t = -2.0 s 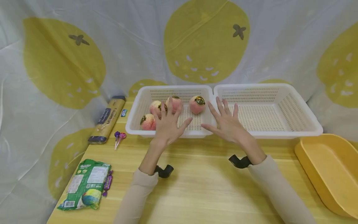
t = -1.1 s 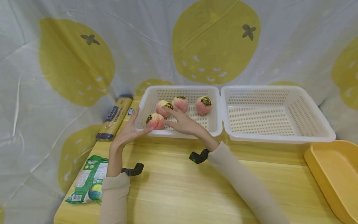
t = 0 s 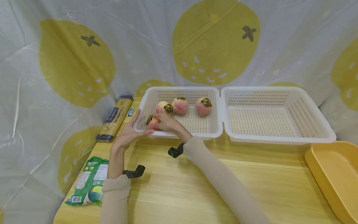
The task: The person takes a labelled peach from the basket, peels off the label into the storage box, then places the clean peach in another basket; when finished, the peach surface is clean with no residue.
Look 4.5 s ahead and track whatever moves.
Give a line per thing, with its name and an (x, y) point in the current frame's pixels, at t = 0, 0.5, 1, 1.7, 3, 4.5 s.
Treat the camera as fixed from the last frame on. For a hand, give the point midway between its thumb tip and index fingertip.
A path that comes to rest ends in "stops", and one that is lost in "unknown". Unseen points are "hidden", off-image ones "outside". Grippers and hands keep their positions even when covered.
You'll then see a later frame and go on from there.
pink and yellow peach: (155, 123) (155, 123) (163, 117) (210, 145) (221, 157) (225, 159)
black and gold label: (149, 120) (149, 121) (158, 113) (208, 140) (219, 152) (227, 155)
left hand: (141, 120) (142, 120) (141, 119) (141, 119) (187, 148) (222, 155)
right hand: (147, 120) (147, 120) (157, 112) (212, 141) (221, 155) (226, 151)

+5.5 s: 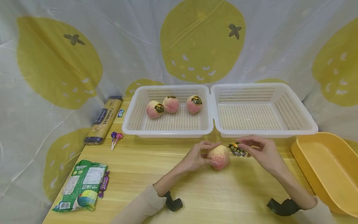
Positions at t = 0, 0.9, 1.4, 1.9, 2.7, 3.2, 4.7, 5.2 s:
pink and yellow peach: (219, 157) (219, 157) (219, 157) (219, 156) (222, 159) (238, 120) (243, 124) (234, 125)
black and gold label: (238, 149) (288, 157) (314, 161) stops
left hand: (215, 154) (216, 154) (216, 154) (216, 154) (220, 156) (234, 117) (242, 119) (244, 111)

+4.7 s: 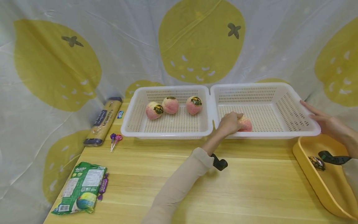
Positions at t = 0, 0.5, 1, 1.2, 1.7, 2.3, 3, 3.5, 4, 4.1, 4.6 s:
pink and yellow peach: (243, 125) (233, 126) stops
black and gold label: (158, 110) (158, 110) (158, 110) (158, 110) (158, 110) (158, 110) (155, 107) (153, 116) (152, 117) (152, 117) hidden
left hand: (242, 120) (243, 111) (150, 105) (128, 113) (128, 119) stops
right hand: (303, 108) (303, 107) (301, 107) (297, 103) (219, 91) (154, 102) (146, 110) (145, 112) (143, 115) (143, 115) unknown

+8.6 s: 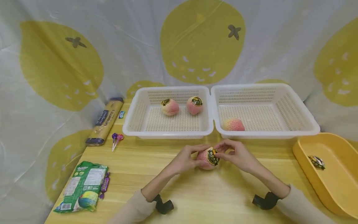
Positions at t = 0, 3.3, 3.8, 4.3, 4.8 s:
pink and yellow peach: (208, 158) (215, 148) (228, 107) (234, 107) (235, 108)
black and gold label: (213, 157) (309, 152) stops
left hand: (206, 156) (211, 142) (227, 102) (235, 101) (235, 104)
right hand: (212, 154) (298, 106) stops

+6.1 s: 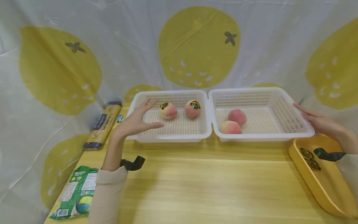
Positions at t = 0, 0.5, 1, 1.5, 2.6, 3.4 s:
left hand: (158, 112) (130, 122) (130, 124) stops

